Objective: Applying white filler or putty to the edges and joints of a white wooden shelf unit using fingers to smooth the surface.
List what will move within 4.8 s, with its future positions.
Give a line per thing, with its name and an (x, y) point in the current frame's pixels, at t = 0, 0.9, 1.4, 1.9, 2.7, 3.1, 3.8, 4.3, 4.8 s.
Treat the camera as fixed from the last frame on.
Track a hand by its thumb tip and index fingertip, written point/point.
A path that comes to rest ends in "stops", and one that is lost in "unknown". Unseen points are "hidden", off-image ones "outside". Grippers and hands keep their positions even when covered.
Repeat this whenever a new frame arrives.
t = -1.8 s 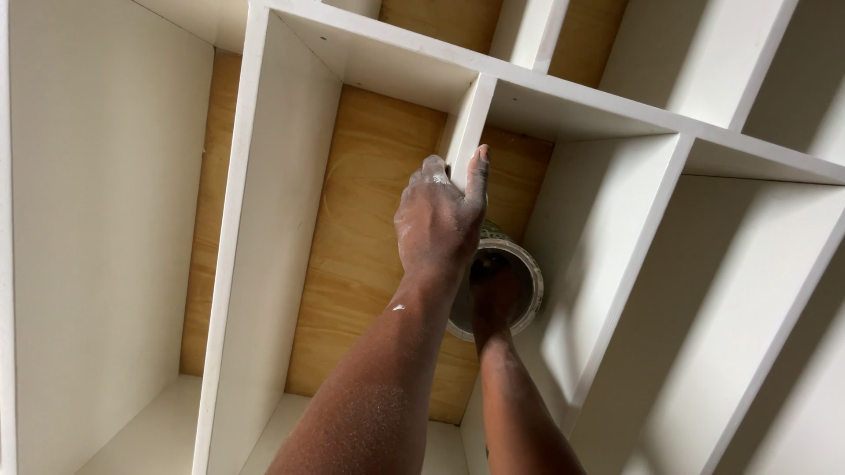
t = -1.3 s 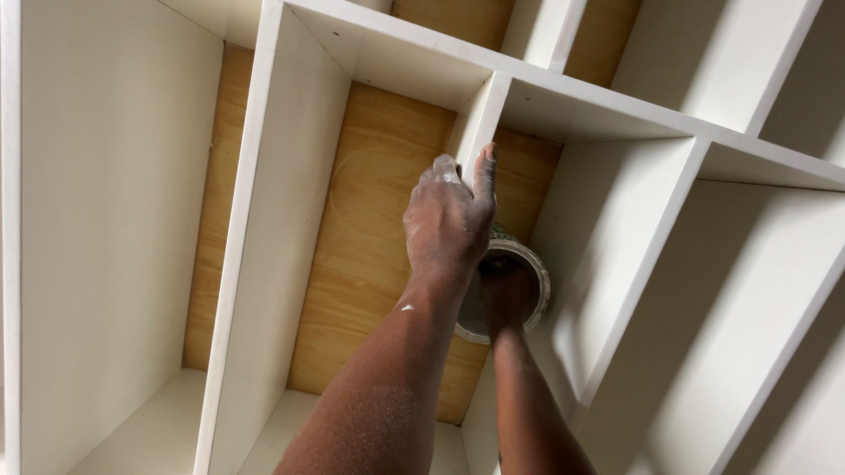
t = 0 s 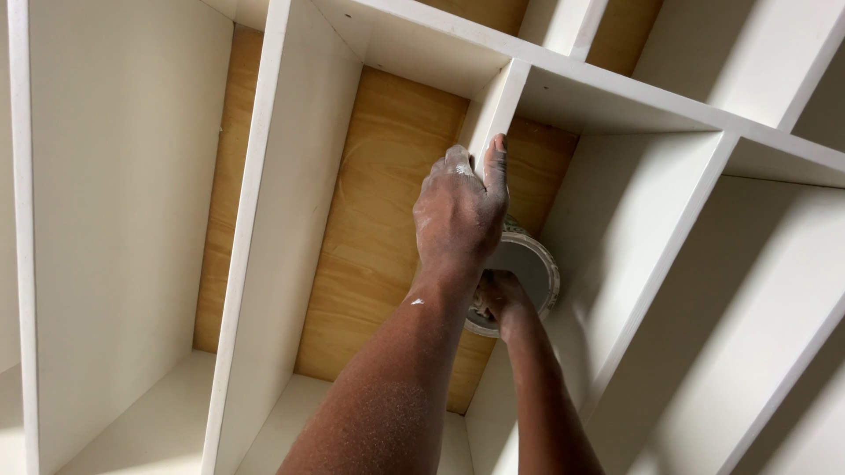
white wadded cloth pad: (481, 303) (473, 304) (569, 278) (479, 304) (560, 53) (697, 115) (773, 134) (821, 148) (732, 231)
left hand: (498, 137)/(472, 170) (496, 140)/(470, 170) (489, 143)/(475, 175) (493, 147)/(474, 178) (496, 145)/(475, 177) (496, 147)/(475, 178) (491, 152)/(474, 171) (485, 152)/(476, 176) (491, 145)/(473, 176)
right hand: (473, 274)/(476, 287) (475, 295)/(469, 299) (579, 250)/(559, 250) (468, 297)/(468, 299) (540, 66)/(561, 42) (666, 117)/(692, 108) (743, 130)/(758, 131) (803, 152)/(822, 144) (720, 234)/(724, 218)

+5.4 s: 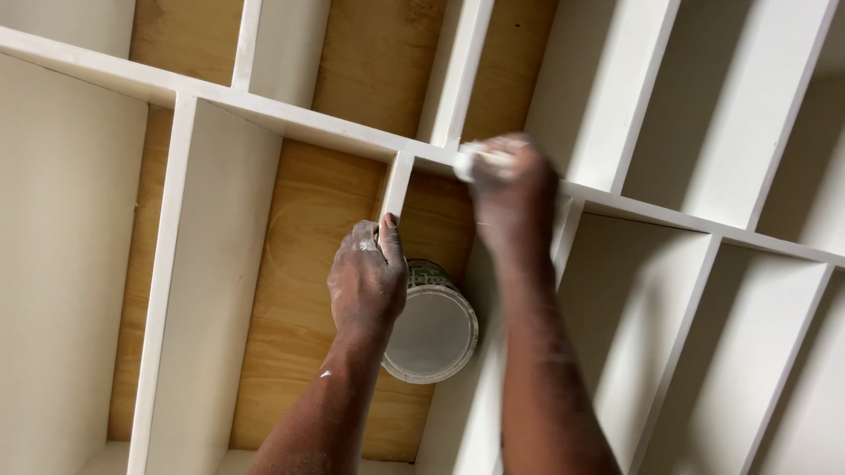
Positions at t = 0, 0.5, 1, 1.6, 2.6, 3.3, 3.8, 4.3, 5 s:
white wadded cloth pad: (481, 161) (603, 198) (566, 274) (419, 154) (398, 217) (434, 184) outside (363, 412) outside
left hand: (389, 215)/(383, 239) (388, 214)/(383, 239) (386, 213)/(382, 241) (354, 226)/(379, 234) (422, 454)/(426, 459) (421, 474)/outside outside outside outside
right hand: (478, 162)/(482, 151) (589, 203)/(596, 193) (560, 275)/(566, 259) (415, 162)/(414, 161) (405, 211)/(425, 248) (437, 180)/(437, 170) outside (351, 418)/(354, 406) outside

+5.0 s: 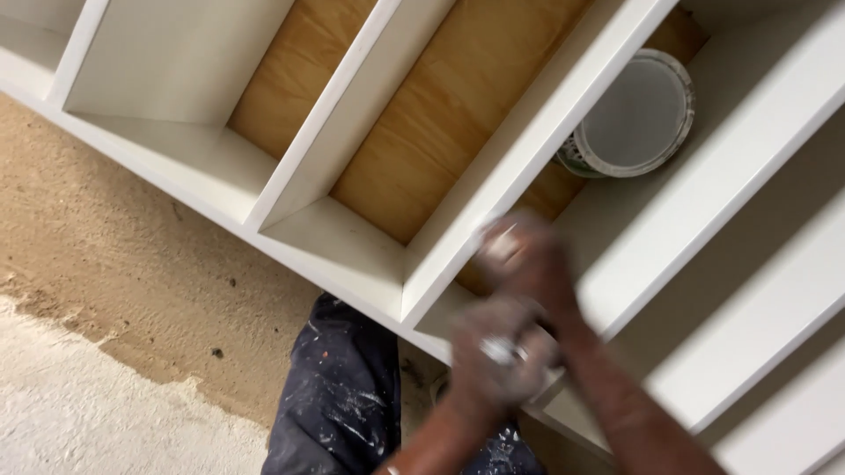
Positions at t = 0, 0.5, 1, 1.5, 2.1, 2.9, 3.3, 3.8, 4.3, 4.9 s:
white wadded cloth pad: (498, 244) (480, 208) (479, 358) (602, 222) (608, 122) (608, 136) (612, 127) (603, 145) (594, 147) (594, 174)
left hand: (539, 343)/(547, 341) (342, 266)/(357, 250) (478, 329)/(495, 316) (537, 327)/(534, 328) (564, 278)/(538, 235) (568, 257)/(545, 232) (567, 261)/(545, 243) (563, 266)/(544, 250) (561, 272)/(544, 254) (559, 274)/(544, 259)
right hand: (489, 249)/(486, 254) (481, 246)/(476, 261) (467, 369)/(475, 348) (590, 227)/(615, 212) (615, 127)/(614, 119) (610, 125)/(610, 130) (597, 136)/(614, 133) (601, 148)/(597, 136) (598, 158)/(606, 142) (612, 174)/(612, 174)

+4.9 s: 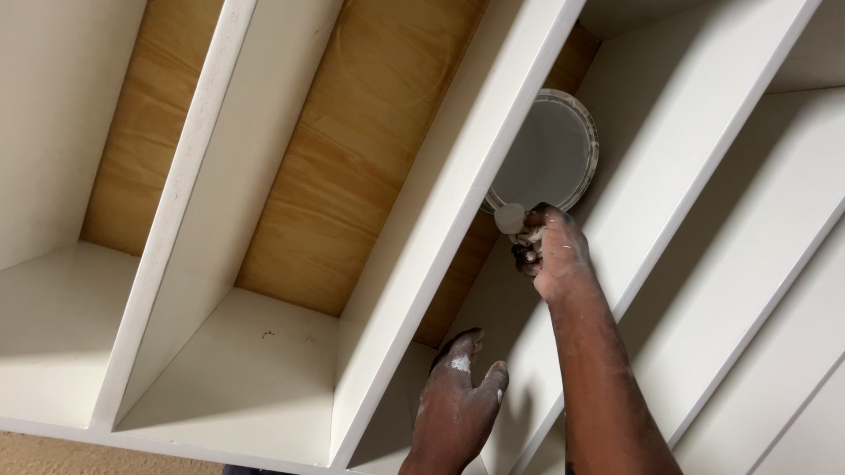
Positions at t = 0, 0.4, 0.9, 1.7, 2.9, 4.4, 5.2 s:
white wadded cloth pad: (516, 223) (514, 199) (525, 164) hidden (523, 189) outside outside
left hand: (497, 367)/(481, 334) (496, 370)/(482, 335) (499, 359)/(466, 309) (502, 346)/(472, 306) (504, 347)/(477, 308) (540, 296)/(527, 223) (538, 296)/(537, 252)
right hand: (535, 222)/(534, 221) (527, 197)/(525, 183) (515, 163)/(536, 174) (514, 156)/(514, 159) (533, 186)/(517, 188) outside outside

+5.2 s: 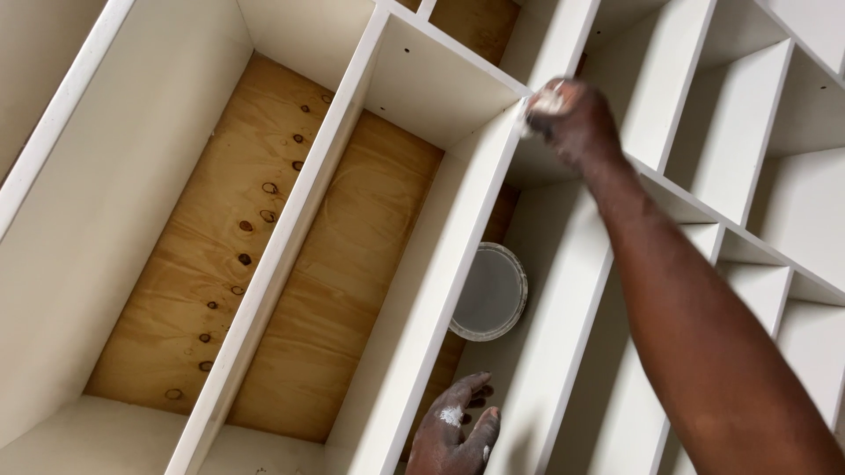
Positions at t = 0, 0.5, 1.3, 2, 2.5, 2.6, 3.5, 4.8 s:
white wadded cloth pad: (543, 106) (530, 158) (485, 249) (545, 96) (418, 393) (393, 442) (426, 397) outside
left hand: (491, 413)/(487, 375) (491, 423)/(477, 381) (496, 430)/(484, 393) (503, 440)/(489, 411) (499, 468)/(475, 440) (498, 473)/(474, 445) outside unknown
right hand: (527, 116)/(533, 103) (519, 163)/(517, 148) (474, 252)/(470, 247) (545, 101)/(540, 93) (413, 395)/(411, 388) (390, 452)/(386, 441) (417, 410)/(423, 411) outside

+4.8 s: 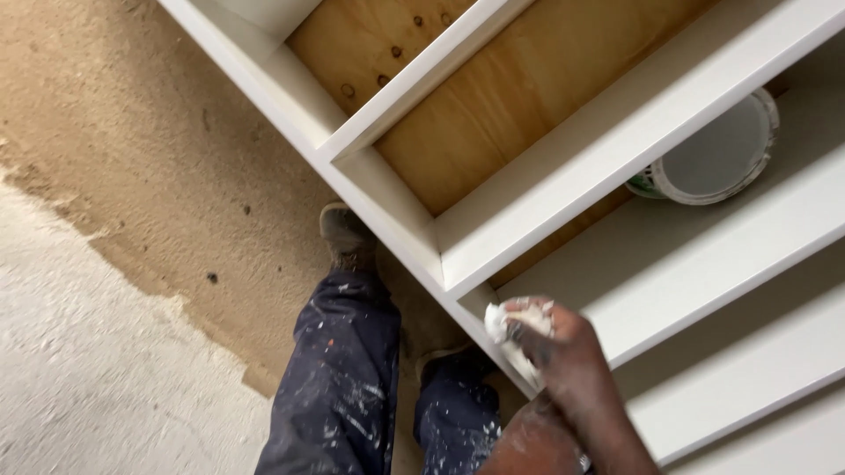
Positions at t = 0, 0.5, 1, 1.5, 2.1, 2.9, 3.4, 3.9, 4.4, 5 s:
white wadded cloth pad: (515, 319) (481, 293) (438, 319) (453, 326) (481, 374) (453, 309) (507, 300) (561, 241) (430, 350) (395, 276)
right hand: (504, 323)/(500, 313) (475, 298)/(465, 283) (450, 301)/(442, 302) (442, 323)/(455, 318) (470, 378)/(485, 375) (453, 315)/(466, 306) (516, 298)/(508, 291) (549, 244)/(570, 237) (431, 352)/(437, 344) (389, 274)/(403, 274)

